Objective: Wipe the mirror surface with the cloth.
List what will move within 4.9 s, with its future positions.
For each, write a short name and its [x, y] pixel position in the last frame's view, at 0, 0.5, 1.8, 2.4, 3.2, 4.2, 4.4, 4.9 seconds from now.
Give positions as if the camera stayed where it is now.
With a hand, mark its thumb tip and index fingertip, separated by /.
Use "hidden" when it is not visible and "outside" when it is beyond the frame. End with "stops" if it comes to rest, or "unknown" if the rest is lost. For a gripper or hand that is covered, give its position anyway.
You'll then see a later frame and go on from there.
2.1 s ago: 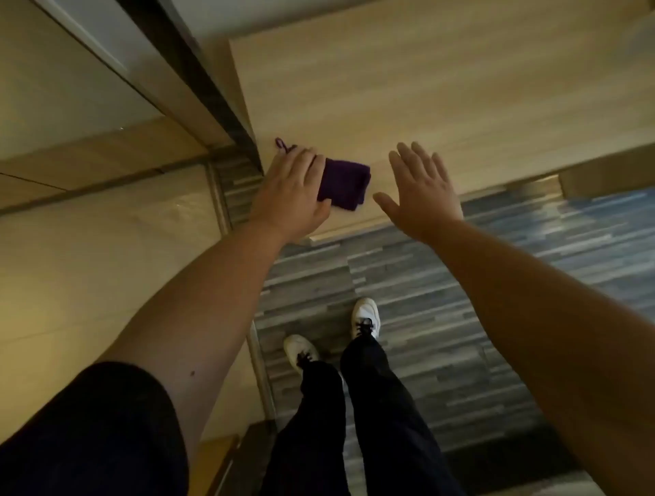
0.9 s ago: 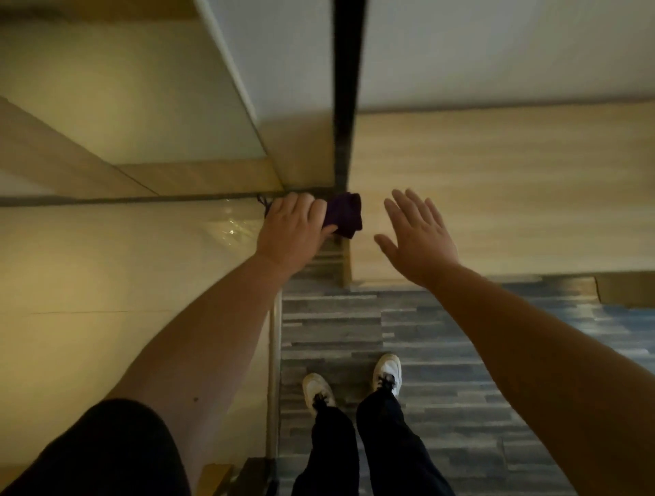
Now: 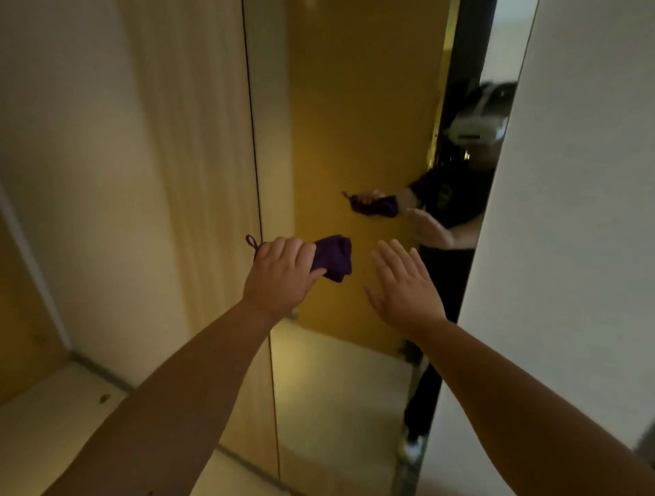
purple cloth: [312, 258] [294, 59] outside [304, 93] [354, 34] outside [426, 4] [429, 58]
left hand: [322, 265]/[301, 254] [303, 67]/[283, 53] outside [310, 103]/[310, 76] [369, 47]/[370, 3] outside [445, 21]/outside [434, 66]/[445, 40]
right hand: [365, 284]/[375, 255] [338, 74]/[351, 45] outside outside outside outside outside outside

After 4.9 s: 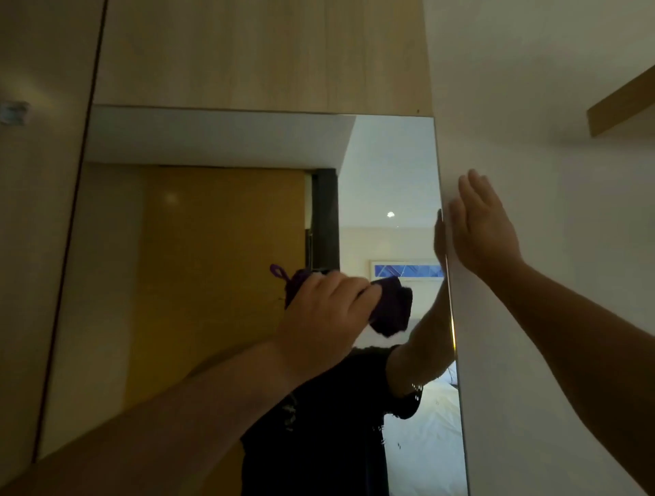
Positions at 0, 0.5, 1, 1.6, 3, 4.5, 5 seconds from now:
purple cloth: [353, 300] [383, 119] [425, 313] [320, 342] outside [218, 429] [286, 396]
left hand: [359, 308]/[368, 284] [407, 123]/[400, 92] [448, 336]/[450, 292] [330, 352]/[334, 316] outside [223, 431]/[235, 399] [300, 403]/[311, 368]
right hand: [455, 197]/[459, 184] [449, 222]/[457, 195] [464, 224]/[459, 204] [438, 226]/[438, 202] [218, 391]/[241, 339] [365, 372]/[381, 326] [382, 377]/[386, 334]

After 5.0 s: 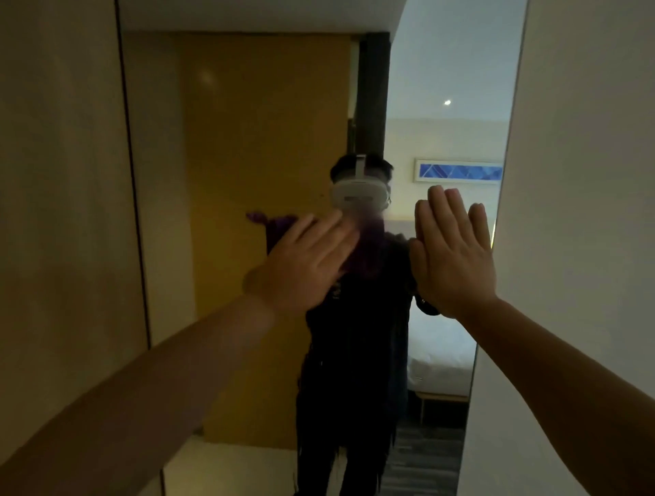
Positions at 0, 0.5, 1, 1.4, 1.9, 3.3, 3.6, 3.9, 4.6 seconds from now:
purple cloth: [327, 245] [322, 337] [406, 122] [384, 349] [422, 190] [321, 319] [147, 315] [56, 352] [164, 334]
left hand: [340, 253]/[351, 225] [328, 335]/[344, 320] [425, 142]/[424, 103] [393, 358]/[410, 338] [429, 202]/[439, 170] [326, 315]/[343, 297] [151, 320]/[171, 291] [60, 355]/[79, 329] [174, 342]/[175, 323]
right hand: [417, 237]/[426, 200] [418, 237]/[427, 198] [522, 203]/[541, 169] [516, 219]/[533, 187] [536, 221]/[566, 183] [457, 233]/[475, 198] [304, 288]/[320, 243] [205, 339]/[221, 291] [249, 389]/[256, 355]

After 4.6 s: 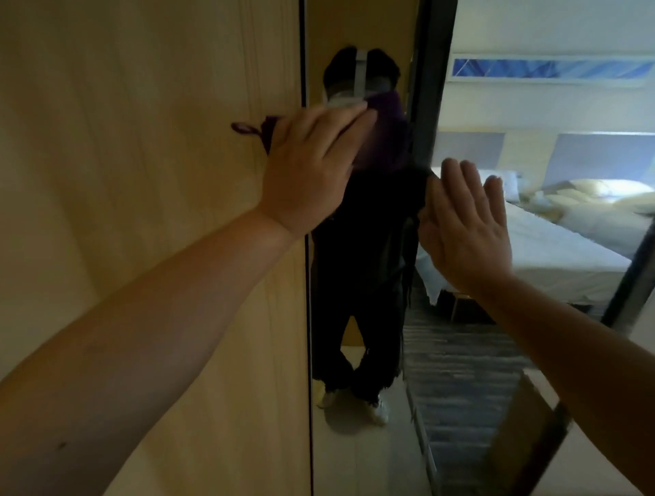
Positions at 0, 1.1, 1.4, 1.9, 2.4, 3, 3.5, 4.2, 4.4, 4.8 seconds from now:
purple cloth: [340, 135] [376, 266] [417, 173] [375, 384] [402, 343] [462, 333] [483, 327] [500, 363] [479, 389] [591, 228]
left hand: [349, 149]/[361, 114] [379, 273]/[392, 251] [434, 182]/[447, 137] [393, 399]/[405, 382] [405, 341]/[419, 331] [470, 343]/[490, 323] [487, 330]/[505, 313] [505, 378]/[530, 361] [494, 403]/[511, 391] [592, 238]/[625, 210]
right hand: [426, 216]/[438, 173] [445, 336]/[458, 307] [447, 340]/[456, 309] [491, 332]/[510, 301] [512, 339]/[530, 305] [532, 347]/[542, 317] [586, 343]/[601, 307] [588, 342]/[607, 310] [633, 344]/[649, 307] [640, 325]/outside

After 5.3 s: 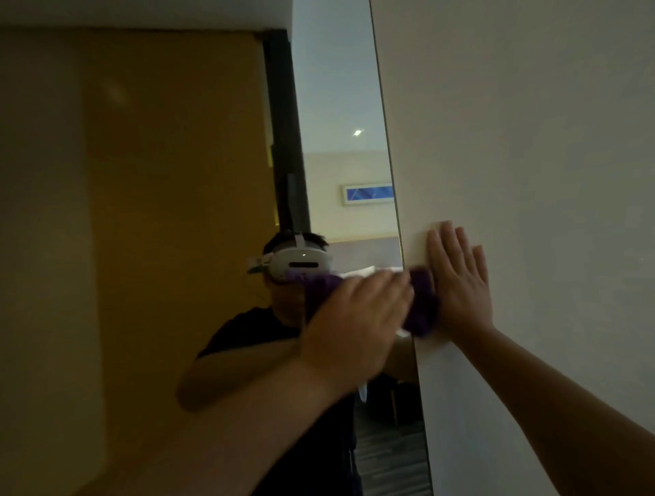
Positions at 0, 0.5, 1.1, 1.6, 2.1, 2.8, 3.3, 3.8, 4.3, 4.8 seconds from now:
purple cloth: [370, 302] [361, 467] [30, 491] outside outside outside outside [274, 395] outside [329, 312]
left hand: [392, 318]/[405, 284] [377, 466]/[391, 444] outside/[69, 449] outside outside outside/[214, 488] outside [288, 414]/[295, 376] outside [324, 330]/[340, 295]
right hand: [420, 269]/[433, 233] [435, 276]/[442, 246] outside/[217, 453] outside/[188, 447] outside/[187, 454] [283, 460]/[296, 404] [286, 462]/[294, 405] [376, 435]/[388, 383] [375, 436]/[388, 384] [448, 386]/[458, 345]

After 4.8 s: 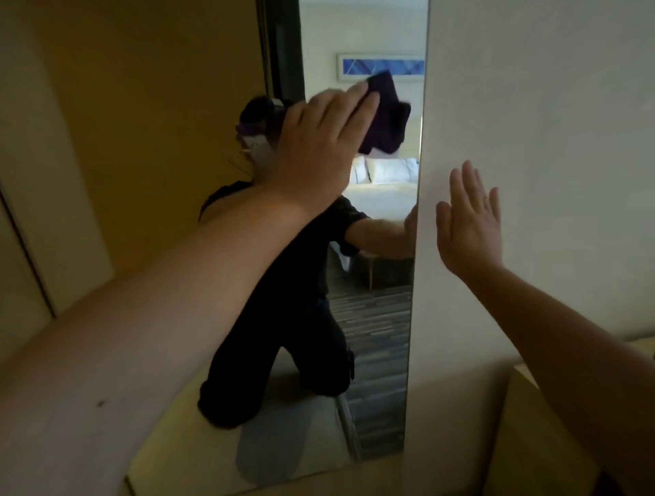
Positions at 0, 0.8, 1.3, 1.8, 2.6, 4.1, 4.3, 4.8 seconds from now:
purple cloth: [346, 121] [361, 391] [205, 431] [141, 367] outside [272, 355] [312, 461] [329, 455]
left hand: [340, 138]/[357, 104] [371, 406]/[386, 387] [208, 428]/[226, 407] [148, 367]/[167, 351] outside [285, 364]/[294, 347] [317, 469]/[333, 451] [327, 449]/[346, 432]
right hand: [444, 199]/[458, 170] [438, 216]/[453, 184] [284, 383]/[291, 332] [250, 379]/[245, 342] [246, 376]/[245, 339] [367, 381]/[373, 346] [367, 377]/[371, 348] [388, 384]/[388, 351]

